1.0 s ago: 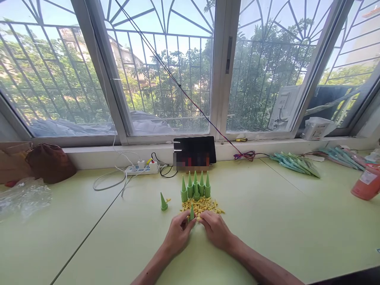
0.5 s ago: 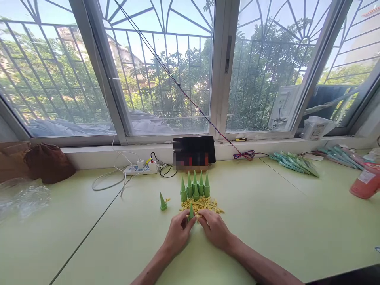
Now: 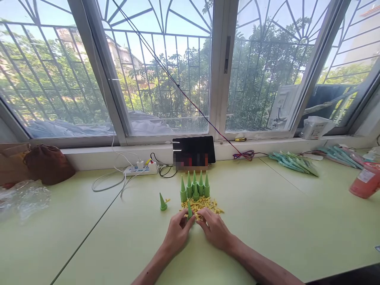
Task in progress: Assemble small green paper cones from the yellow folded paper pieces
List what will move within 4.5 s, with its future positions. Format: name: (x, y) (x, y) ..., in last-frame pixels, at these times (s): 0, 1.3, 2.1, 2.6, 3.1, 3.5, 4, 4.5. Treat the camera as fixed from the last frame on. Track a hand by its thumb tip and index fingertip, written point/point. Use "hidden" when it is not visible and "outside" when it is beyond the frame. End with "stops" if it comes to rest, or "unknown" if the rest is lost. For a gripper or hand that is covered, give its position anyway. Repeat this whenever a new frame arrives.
left hand: (196, 216)/(194, 219) (197, 220)/(194, 227) (197, 219)/(197, 222) (197, 219)/(196, 224) (196, 216)/(195, 220) stops
right hand: (199, 220)/(196, 217) (201, 216)/(200, 225) (200, 217)/(199, 220) (201, 217)/(202, 225) (200, 216)/(199, 221) (200, 217)/(204, 227) (201, 218)/(197, 217) (202, 217)/(198, 220)

